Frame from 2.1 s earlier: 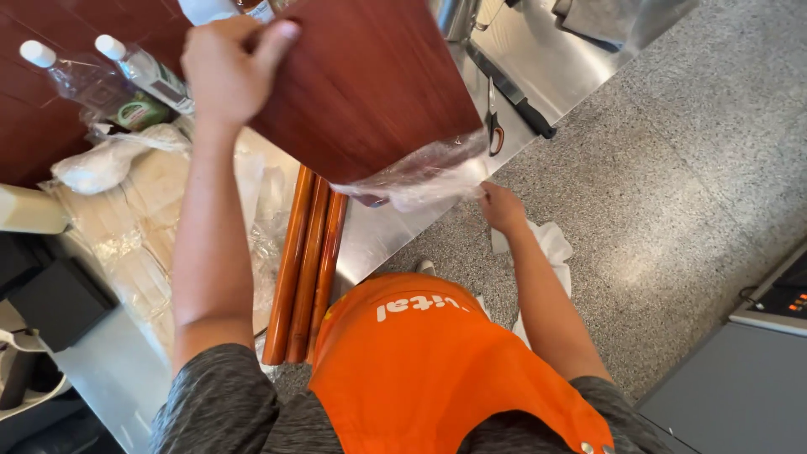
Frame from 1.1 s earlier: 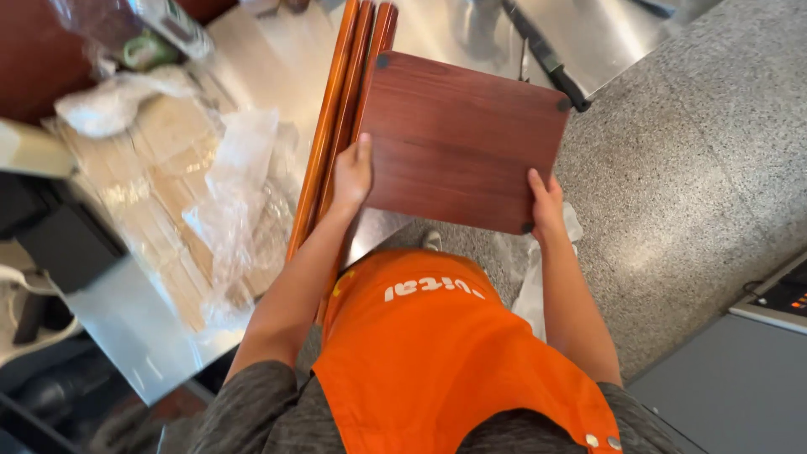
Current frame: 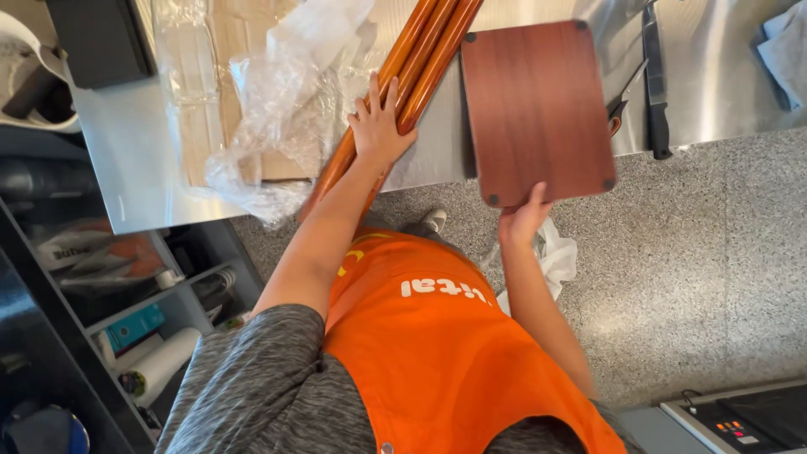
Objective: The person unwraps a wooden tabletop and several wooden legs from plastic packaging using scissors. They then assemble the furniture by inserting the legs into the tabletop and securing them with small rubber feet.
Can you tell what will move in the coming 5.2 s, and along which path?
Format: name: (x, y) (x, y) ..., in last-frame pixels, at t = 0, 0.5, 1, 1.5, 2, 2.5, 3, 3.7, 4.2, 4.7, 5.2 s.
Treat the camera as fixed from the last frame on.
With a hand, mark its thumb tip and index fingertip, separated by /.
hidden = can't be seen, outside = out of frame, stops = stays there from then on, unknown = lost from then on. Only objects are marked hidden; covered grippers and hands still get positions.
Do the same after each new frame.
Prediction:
reddish-brown wooden tabletop: (536, 113) (511, 80) (521, 75) (589, 67) (498, 93) (496, 95) (521, 101) stops
glossy wooden leg: (414, 107) (414, 107) (414, 107) (414, 107) (414, 107) (414, 107) (407, 88) (721, 165) (734, 230) (806, 285) outside
left hand: (413, 134)/(390, 78) (410, 110)/(389, 70) (412, 118)/(399, 72) (396, 134)/(404, 84) (394, 138)/(392, 76) (386, 120)/(387, 76) (394, 105)/(380, 69) (511, 158)/(534, 97) (529, 157)/(567, 105) (604, 171)/(644, 122) (647, 138)/(675, 80)
right hand: (541, 185)/(553, 177) (456, 156)/(451, 162) (491, 144)/(481, 143) (561, 138)/(581, 128) (492, 174)/(475, 145) (474, 181)/(469, 137) (458, 172)/(469, 142) (618, 111)/(627, 78) (785, 267)/(779, 238) (801, 300)/(793, 273) outside

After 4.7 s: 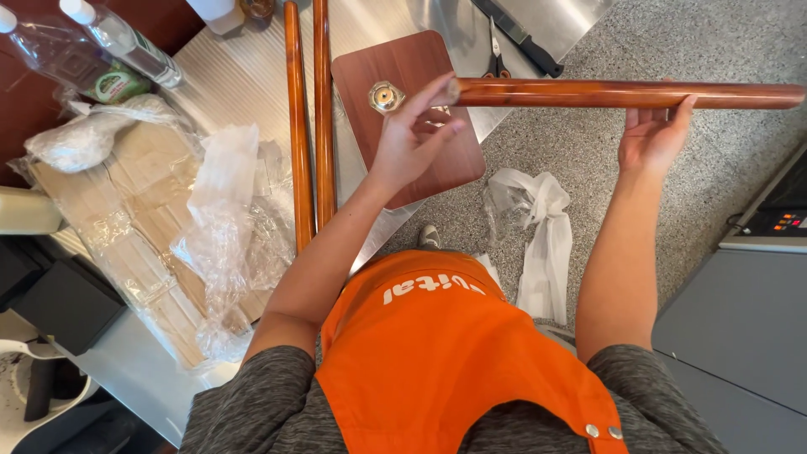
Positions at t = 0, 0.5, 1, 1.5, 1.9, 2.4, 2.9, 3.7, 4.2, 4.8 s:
reddish-brown wooden tabletop: (407, 116) (407, 116) (407, 116) (407, 116) (407, 116) (394, 120) (389, 120) (388, 125) (393, 123) (390, 129)
glossy wooden leg: (627, 95) (731, 39) (702, 29) (717, 63) (659, 31) (516, 29) (504, 27) (487, 21) (490, 19) (487, 26)
left hand: (455, 124)/(448, 74) (468, 80)/(453, 33) (687, 119)/outside outside (439, 94)/(431, 83) (422, 127)/(416, 95) (434, 125)/(421, 97) (432, 120)/(431, 90) (438, 121)/(436, 85) (429, 153)/(416, 102)
right hand: (701, 100)/(680, 85) (669, 38)/(735, 11) (609, 27)/outside (655, 76)/(652, 56) (583, 46)/(628, 25) (473, 58)/(508, 23) (446, 71)/(472, 48) (482, 29)/outside (483, 21)/outside (484, 9)/outside

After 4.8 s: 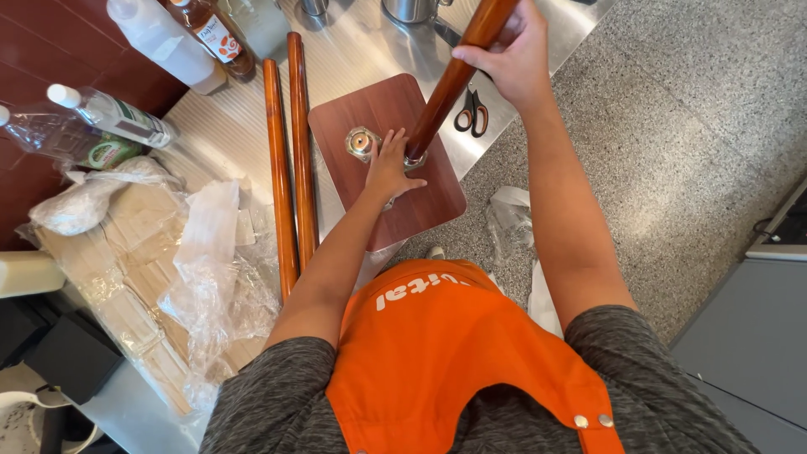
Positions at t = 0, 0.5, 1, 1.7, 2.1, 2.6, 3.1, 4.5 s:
reddish-brown wooden tabletop: (387, 161) (381, 160) (379, 160) (383, 159) (381, 161) (374, 161) (379, 162) (384, 185)
glossy wooden leg: (462, 68) (487, 76) (506, 71) (465, 67) (465, 75) (482, 67) (491, 51) (636, 13)
left hand: (426, 181)/(409, 135) (421, 180)/(406, 138) (421, 163)/(406, 130) (426, 159)/(421, 133) (428, 158)/(416, 131) (426, 159)/(409, 134) (449, 144)/(429, 120) (468, 145)/(471, 130)
right hand: (460, 50)/(477, 15) (469, 69)/(487, 56) (469, 84)/(487, 64) (456, 66)/(466, 37) (474, 43)/(494, 23) (469, 66)/(490, 41) (452, 65)/(478, 38) (485, 110)/(486, 93)

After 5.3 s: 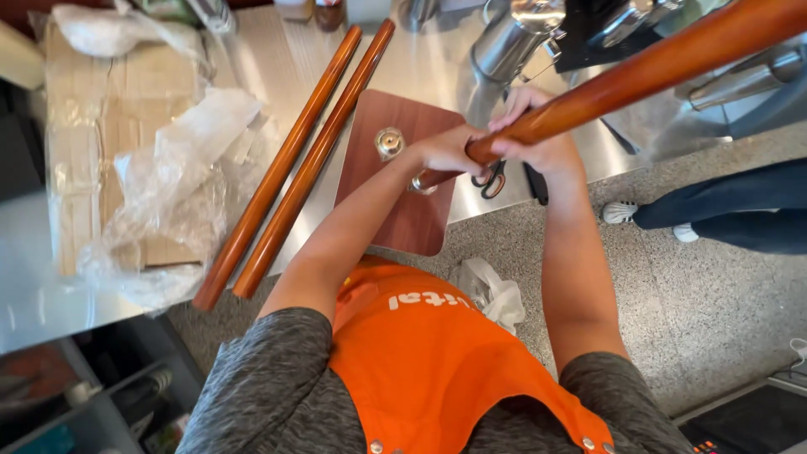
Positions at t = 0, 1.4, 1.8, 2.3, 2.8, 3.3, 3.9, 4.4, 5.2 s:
reddish-brown wooden tabletop: (398, 174) (405, 197) (428, 186) (448, 208) (449, 231) (454, 228) (452, 224) (429, 237) (414, 202)
glossy wooden leg: (561, 115) (512, 117) (520, 149) (451, 135) (438, 140) (432, 151) (443, 133) (534, 160) (591, 167)
left hand: (482, 180)/(490, 163) (404, 237)/(372, 238) (397, 228)/(394, 235) (395, 216)/(393, 237) (392, 218)/(383, 236) (398, 212)/(384, 232) (391, 217)/(387, 237) (374, 227)/(382, 238) (392, 249)/(379, 243)
right hand: (490, 147)/(503, 125) (465, 150)/(471, 141) (481, 155)/(499, 138) (449, 189)/(439, 174) (438, 193)/(416, 161) (426, 207)/(420, 179) (450, 185)/(432, 154) (522, 181)/(513, 168) (626, 142)/(615, 147)

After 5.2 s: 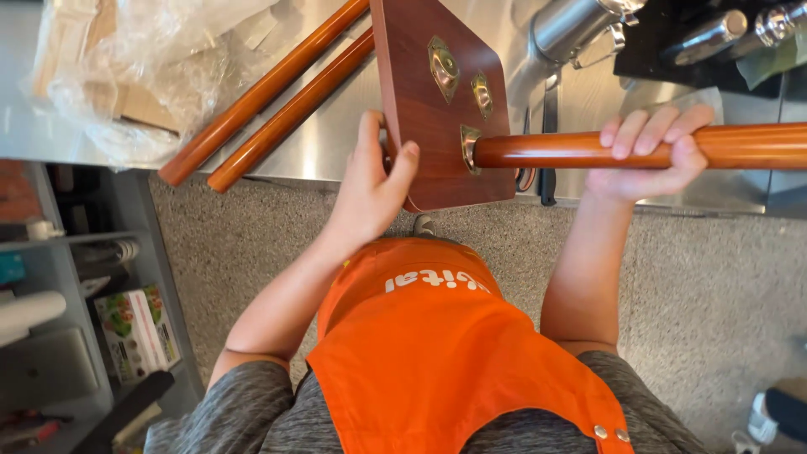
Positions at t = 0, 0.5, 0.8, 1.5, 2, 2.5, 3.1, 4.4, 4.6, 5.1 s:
reddish-brown wooden tabletop: (448, 111) (443, 154) (426, 170) (444, 143) (439, 153) (440, 109) (422, 144) (472, 116) (442, 153) (430, 133)
glossy wooden leg: (637, 149) (645, 184) (640, 183) (663, 142) (645, 153) (621, 164) (639, 151) (653, 118) (617, 113) (590, 99)
left hand: (411, 144)/(397, 134) (359, 64)/(400, 25) (326, 31)/(380, 73) (352, 71)/(376, 68) (389, 123)/(406, 131) (392, 119)/(388, 101) outside outside/(459, 34) outside/(486, 36) outside
right hand: (686, 135)/(672, 136) (694, 189)/(677, 184) (680, 177)/(659, 179) (677, 135)/(659, 131) (600, 160)/(591, 133) (603, 133)/(602, 140) (574, 134)/(568, 140) (583, 101)/(580, 106) (560, 118)/(554, 119) (549, 88)/(544, 92)

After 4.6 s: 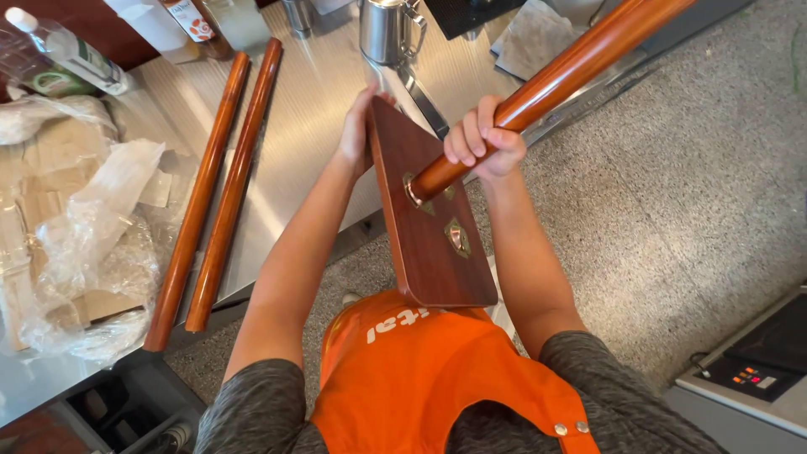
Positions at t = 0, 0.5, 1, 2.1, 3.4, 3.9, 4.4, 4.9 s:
reddish-brown wooden tabletop: (429, 212) (409, 205) (439, 170) (485, 171) (481, 219) (487, 229) (492, 203) (510, 156)
glossy wooden leg: (536, 98) (506, 105) (581, 108) (649, 139) (616, 162) (613, 160) (657, 186) (685, 175)
left hand: (370, 88)/(398, 99) (342, 92)/(351, 102) (374, 92)/(384, 75) (401, 108)/(399, 103) (406, 110)/(427, 137) (457, 187)/(461, 200) (451, 164)/(452, 168) (453, 172)/(458, 164)
right hand: (496, 134)/(492, 134) (470, 123)/(469, 123) (542, 108)/(536, 122) (598, 148)/(582, 161) (588, 180)/(591, 168) (586, 172)/(582, 170) (581, 180)/(590, 185) (641, 151)/(645, 155)

